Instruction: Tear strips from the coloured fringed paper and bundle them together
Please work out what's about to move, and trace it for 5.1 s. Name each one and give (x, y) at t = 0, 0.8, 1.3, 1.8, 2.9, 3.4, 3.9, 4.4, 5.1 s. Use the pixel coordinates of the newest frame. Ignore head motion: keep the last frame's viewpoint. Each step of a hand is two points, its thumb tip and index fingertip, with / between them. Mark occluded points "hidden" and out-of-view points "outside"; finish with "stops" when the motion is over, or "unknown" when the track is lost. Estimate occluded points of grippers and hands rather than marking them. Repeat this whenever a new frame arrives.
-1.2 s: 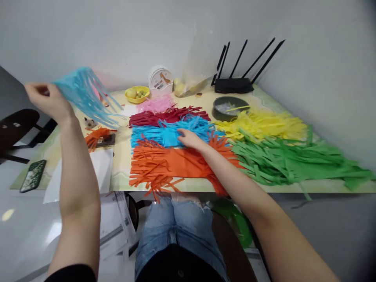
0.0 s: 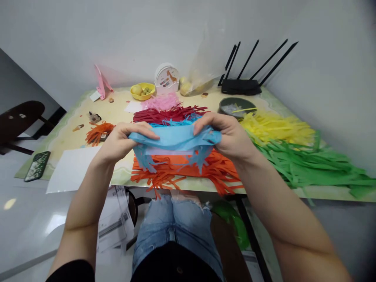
blue fringed paper sheet: (175, 139) (175, 144) (173, 138) (174, 142) (173, 142) (174, 143) (172, 148) (174, 153) (178, 142)
left hand: (151, 140)/(156, 138) (165, 144)/(150, 149) (158, 138)/(155, 137) (155, 145)/(156, 151) (156, 143)/(159, 145) (159, 145)/(160, 145) (155, 151)/(156, 155) (167, 151)/(168, 155) (164, 130)/(169, 127)
right hand: (193, 136)/(194, 136) (194, 141)/(183, 116) (187, 137)/(189, 136) (195, 139)/(191, 148) (191, 141)/(188, 142) (189, 143)/(188, 142) (191, 150)/(186, 154) (189, 161)/(177, 158) (173, 125)/(169, 130)

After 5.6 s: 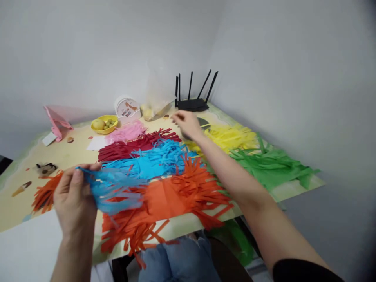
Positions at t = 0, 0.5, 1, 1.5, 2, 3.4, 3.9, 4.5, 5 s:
blue fringed paper sheet: (109, 188) (121, 198) (139, 190) (134, 226) (129, 229) (123, 240) (81, 215) (48, 195) (48, 195)
left hand: (87, 169)/(91, 170) (111, 176)/(110, 178) (141, 184)/(141, 185) (130, 209)/(131, 212) (121, 219)/(119, 219) (111, 236)/(113, 235) unknown
right hand: (168, 121)/(168, 126) (181, 116)/(180, 113) (146, 183)/(143, 185) (130, 212)/(131, 211) (121, 222)/(122, 217) (116, 222)/(119, 222) (149, 149)/(149, 149) (154, 150)/(154, 151) (154, 153)/(152, 150)

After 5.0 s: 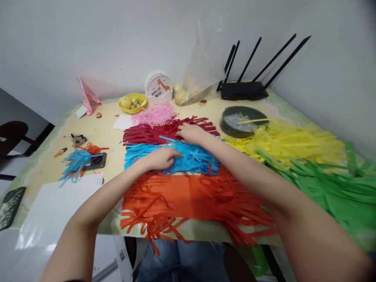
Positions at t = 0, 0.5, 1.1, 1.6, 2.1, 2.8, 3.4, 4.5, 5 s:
dark red fringed paper sheet: (169, 131) (170, 128) (169, 129) (137, 127) (69, 123) (130, 223) (135, 241) outside (157, 266)
left hand: (171, 155)/(181, 155) (167, 141)/(166, 134) (161, 132)/(161, 129) unknown
right hand: (181, 140)/(178, 137) (181, 131)/(179, 132) (168, 145)/(165, 142) (161, 136)/(162, 129) (169, 131)/(169, 133) (146, 206)/(143, 194) (174, 215)/(162, 208) (208, 243)/(168, 256) (176, 233)/(190, 235)

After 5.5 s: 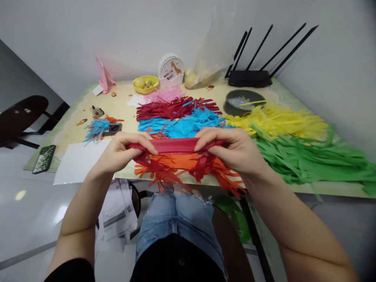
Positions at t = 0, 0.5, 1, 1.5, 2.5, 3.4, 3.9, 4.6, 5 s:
left hand: (145, 152)/(154, 155) (165, 150)/(163, 152) (158, 143)/(167, 138) (159, 146)/(164, 135) (159, 150)/(165, 146) (165, 147)/(164, 152) (169, 149)/(168, 155) (163, 146)/(172, 140) (164, 151)/(168, 150)
right hand: (200, 147)/(194, 153) (197, 153)/(190, 158) (191, 142)/(184, 139) (194, 148)/(184, 151) (195, 146)/(188, 147) (184, 147)/(182, 147) (185, 146)/(185, 155) (190, 147)/(180, 144) (193, 153)/(179, 159)

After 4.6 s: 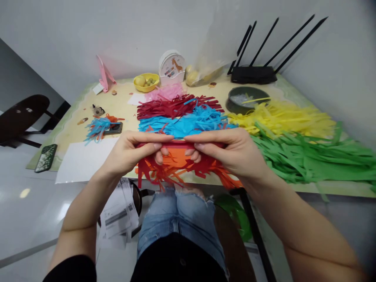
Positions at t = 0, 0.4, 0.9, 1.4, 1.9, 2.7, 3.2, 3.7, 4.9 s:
dark red fringed paper sheet: (177, 143) (173, 152) (176, 146) (173, 144) (172, 155) (169, 150) (170, 139) (167, 140) (165, 158)
left hand: (164, 146)/(173, 139) (164, 150)/(169, 149) (169, 150)/(169, 151) (161, 149)/(165, 148) (165, 156)/(172, 154) (163, 149)/(173, 147) (166, 120)/(168, 113) (151, 128)/(157, 136) (172, 139)/(172, 142)
right hand: (191, 146)/(181, 144) (195, 152)/(180, 159) (184, 148)/(179, 147) (187, 146)/(182, 148) (190, 158)/(177, 165) (169, 154)/(169, 159) (165, 122)/(163, 123) (230, 94)/(235, 91) (176, 137)/(174, 136)

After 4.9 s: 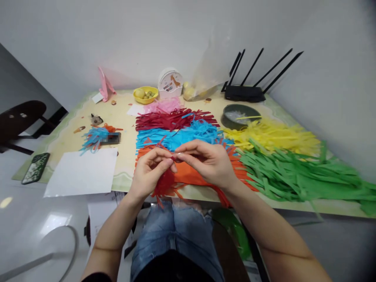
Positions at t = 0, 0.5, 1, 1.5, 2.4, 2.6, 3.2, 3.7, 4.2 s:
dark red fringed paper sheet: (166, 177) (162, 187) (164, 188) (168, 188) (168, 191) (170, 189) (165, 177) (161, 180) (161, 182)
left hand: (174, 159)/(172, 160) (169, 168)/(167, 168) (173, 165)/(172, 163) (174, 162)/(172, 162) (178, 162)/(172, 169) (179, 161)/(174, 167) (173, 164)/(174, 160) (169, 166)/(170, 168) (166, 167)/(168, 166)
right hand: (177, 156)/(175, 154) (171, 163)/(169, 161) (175, 166)/(168, 166) (178, 163)/(169, 163) (177, 164)/(168, 161) (178, 164)/(170, 161) (179, 163)/(175, 163) (174, 165)/(170, 167) (170, 166)/(169, 165)

